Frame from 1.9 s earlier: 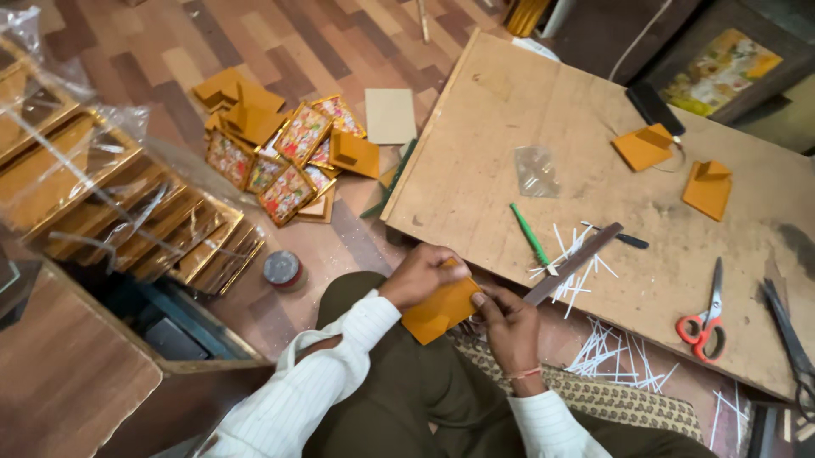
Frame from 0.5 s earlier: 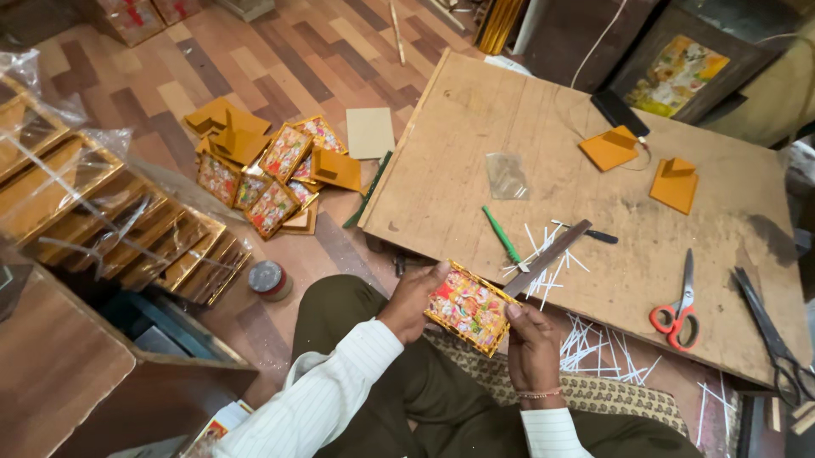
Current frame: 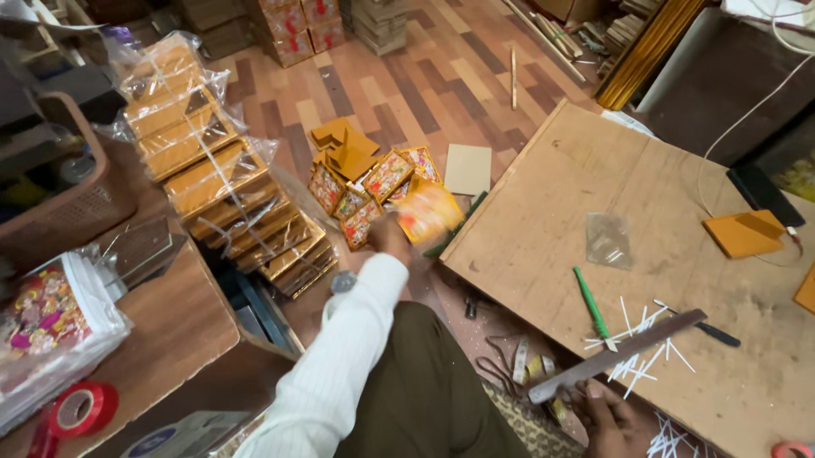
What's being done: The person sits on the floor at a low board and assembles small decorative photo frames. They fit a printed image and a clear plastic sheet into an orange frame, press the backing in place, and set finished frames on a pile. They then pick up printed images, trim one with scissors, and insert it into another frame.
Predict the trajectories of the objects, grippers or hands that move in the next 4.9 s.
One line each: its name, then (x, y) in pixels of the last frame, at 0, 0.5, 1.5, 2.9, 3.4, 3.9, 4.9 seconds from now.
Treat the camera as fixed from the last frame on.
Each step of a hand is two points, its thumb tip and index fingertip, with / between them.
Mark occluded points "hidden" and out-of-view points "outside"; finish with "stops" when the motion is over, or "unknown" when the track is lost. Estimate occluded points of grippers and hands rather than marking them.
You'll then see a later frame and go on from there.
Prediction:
gold-edged orange photo frame: (428, 212) (360, 149) stops
orange frame backing with stand: (806, 290) (806, 290) outside hidden hidden hidden (719, 414)
left hand: (395, 200)/(401, 202) (439, 188)/(440, 182) (525, 284)/(525, 274) (479, 409)/(480, 385) (297, 442)/(294, 414) (281, 448)/(276, 445) outside
right hand: (593, 388)/(589, 383) (586, 388)/(582, 384) (805, 275)/outside (598, 381)/(600, 376) unknown

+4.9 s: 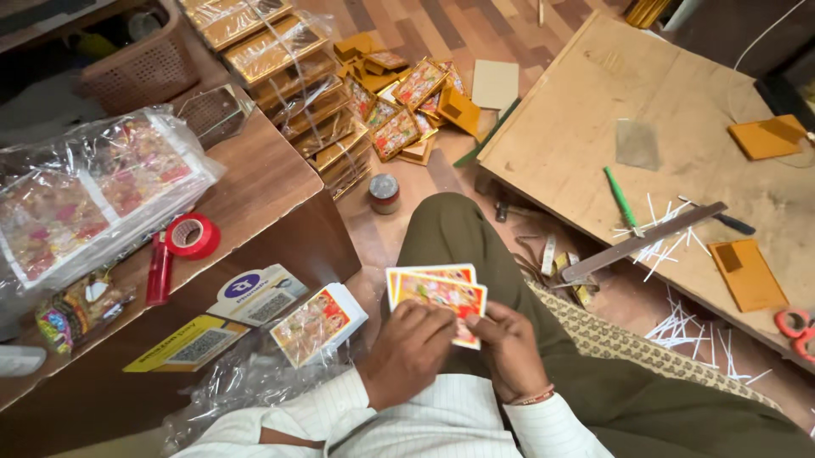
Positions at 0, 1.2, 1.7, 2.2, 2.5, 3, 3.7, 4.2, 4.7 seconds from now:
bunch of colorful printed pictures: (441, 303) (463, 310) (509, 281) (477, 333) (478, 322) (491, 294) (498, 302) (508, 302) (523, 300)
small bunch of colorful printed pictures: hidden hidden (434, 306) (440, 311) (443, 308) (451, 322) (309, 308) (323, 315) (313, 312)
left hand: (448, 350)/(452, 328) (439, 319)/(434, 297) (421, 303)/(420, 292) (425, 301)/(432, 289) (422, 296)/(427, 281) (424, 309)/(426, 290) (302, 315)/(304, 299) (303, 333)/(306, 305) (336, 347)/(338, 319)
right hand: (472, 315)/(460, 305) (514, 308)/(508, 310) (535, 308)/(549, 291) (523, 309)/(514, 293) (526, 309)/(529, 299) (539, 303)/(546, 291) (530, 314)/(536, 297) (541, 314)/(547, 299) (555, 314)/(560, 299)

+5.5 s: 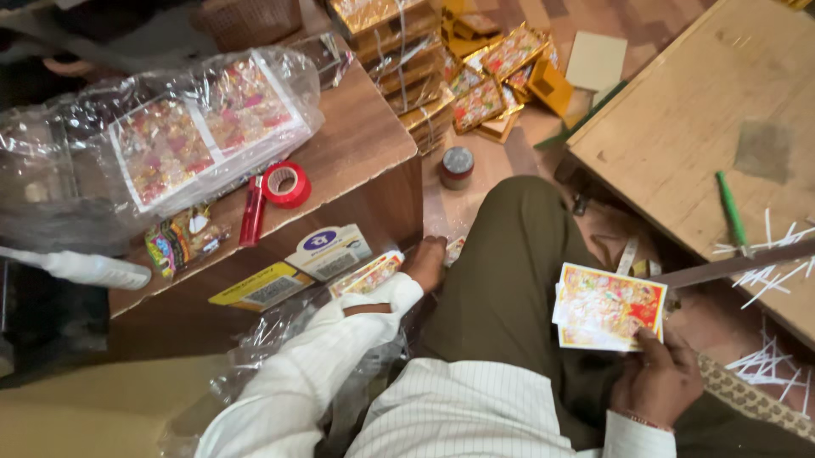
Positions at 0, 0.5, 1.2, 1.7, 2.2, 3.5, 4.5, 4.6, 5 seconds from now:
bunch of colorful printed pictures: (610, 308) (612, 311) (618, 311) (613, 312) (613, 312) (617, 316) (591, 323) (607, 326) (709, 250)
small bunch of colorful printed pictures: (369, 275) (369, 275) (369, 275) (400, 290) (389, 296) (367, 286) stops
left hand: (439, 262)/(442, 249) (443, 254)/(450, 242) (448, 244)/(461, 230) (369, 291)/(371, 287) (324, 400)/(328, 387) (428, 292)/(430, 282) (555, 312)/(555, 271) (608, 312)/(609, 280) (685, 250)/(696, 232)
right hand: (646, 333)/(659, 322) (644, 334)/(658, 319) (650, 337)/(664, 321) (646, 336)/(659, 322) (643, 335)/(654, 325) (650, 342)/(661, 329) (636, 331)/(643, 309) (648, 326)/(651, 303) (708, 263)/(712, 252)

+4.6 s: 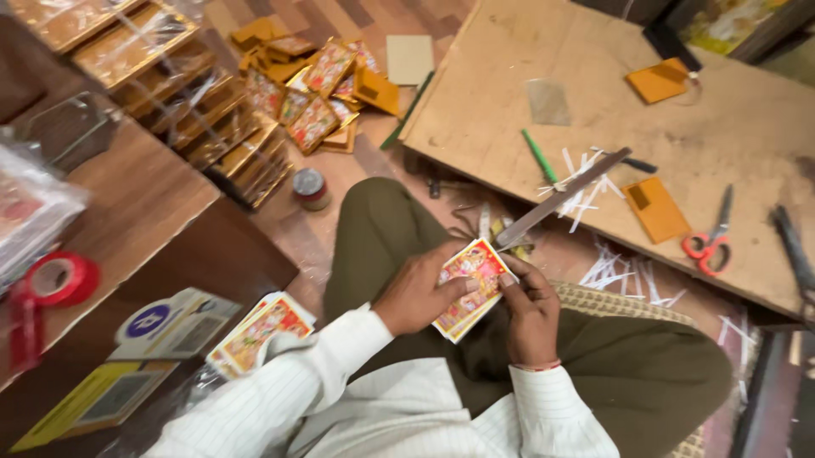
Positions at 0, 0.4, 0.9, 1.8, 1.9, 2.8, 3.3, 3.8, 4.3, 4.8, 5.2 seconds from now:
bunch of colorful printed pictures: (472, 288) (527, 195) (516, 159) (535, 202) (539, 214) (568, 171) (540, 172) (543, 177) (517, 179) (530, 170) (528, 189)
orange-handled scissors: (714, 238) (714, 238) (714, 238) (714, 238) (714, 238) (770, 245) (611, 199) stops
left hand: (466, 276)/(460, 248) (512, 201)/(514, 184) (503, 158)/(506, 146) (530, 206)/(539, 210) (541, 210)/(551, 208) (565, 172)/(570, 178) (539, 173)/(540, 180) (534, 173)/(533, 164) (499, 173)/(500, 167) (501, 153)/(505, 151) (530, 195)/(534, 198)
right hand: (503, 275)/(500, 255) (531, 206)/(530, 195) (521, 162)/(522, 150) (548, 207)/(543, 193) (555, 218)/(549, 204) (775, 234)/(759, 232) (600, 225)/(616, 216) (567, 196)/(565, 190) (537, 193)/(538, 187) (554, 192)/(549, 183) (553, 208)/(546, 202)

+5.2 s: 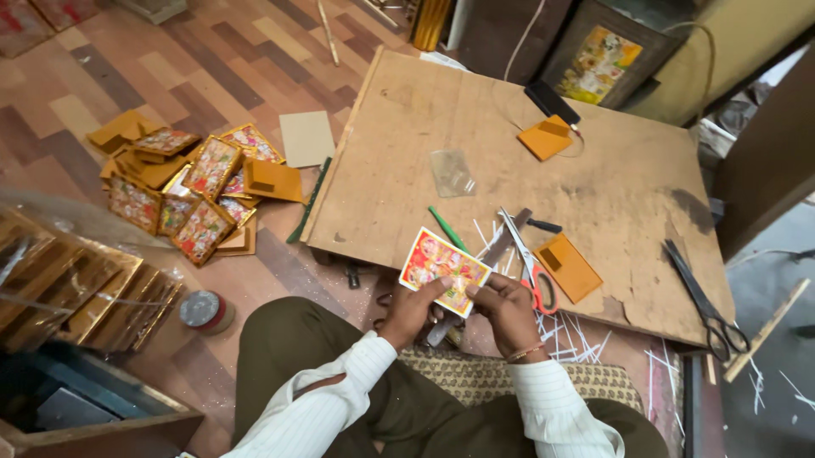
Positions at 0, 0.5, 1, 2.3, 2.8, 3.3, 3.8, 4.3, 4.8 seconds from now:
bunch of colorful printed pictures: (444, 271) (436, 253) (444, 242) (462, 259) (464, 259) (467, 260) (460, 253) (488, 276) (491, 281)
orange-handled scissors: (530, 265) (523, 261) (507, 325) (484, 353) (484, 352) (488, 350) (499, 346) (554, 303) (551, 306)
left hand: (447, 280)/(452, 279) (439, 262)/(439, 250) (445, 251)/(448, 240) (468, 269)/(471, 253) (471, 270)/(474, 255) (473, 270)/(475, 255) (466, 262)/(469, 251) (488, 287)/(490, 264) (492, 282)/(496, 262)
right hand: (472, 288)/(465, 280) (519, 289)/(536, 277) (499, 343)/(489, 321) (460, 373)/(472, 336) (458, 372)/(470, 335) (463, 368)/(474, 334) (474, 367)/(477, 336) (510, 318)/(525, 293) (506, 324)/(521, 301)

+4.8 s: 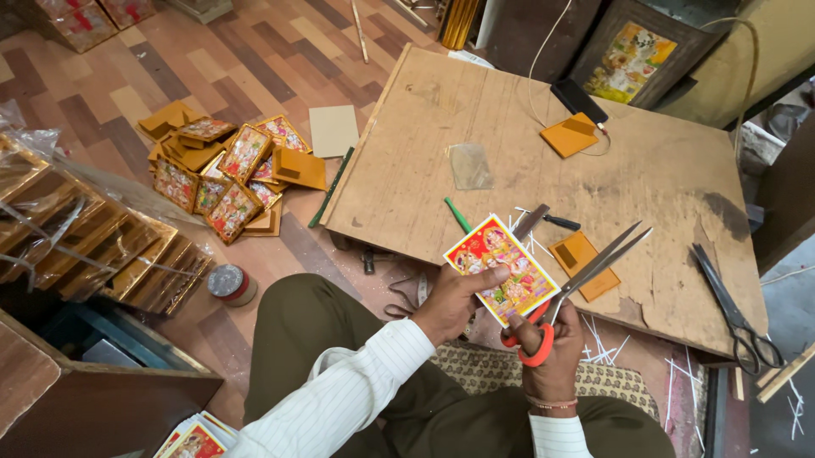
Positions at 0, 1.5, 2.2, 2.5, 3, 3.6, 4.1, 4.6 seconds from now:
bunch of colorful printed pictures: (502, 271) (470, 243) (473, 243) (478, 243) (494, 254) (494, 254) (493, 289) (499, 292)
orange-handled scissors: (560, 298) (485, 339) (488, 338) (489, 339) (498, 345) (498, 344) (567, 324) (556, 330)
left hand: (502, 271)/(508, 253) (470, 247)/(472, 235) (476, 247)/(477, 236) (480, 247)/(480, 236) (497, 258)/(504, 248) (496, 259)/(503, 249) (493, 294)/(502, 281) (501, 293)/(509, 295)
right hand: (515, 315)/(532, 294) (462, 358)/(466, 336) (461, 355)/(469, 335) (460, 354)/(471, 335) (472, 348)/(485, 329) (472, 348)/(484, 334) (531, 328)/(548, 310) (518, 329)/(538, 316)

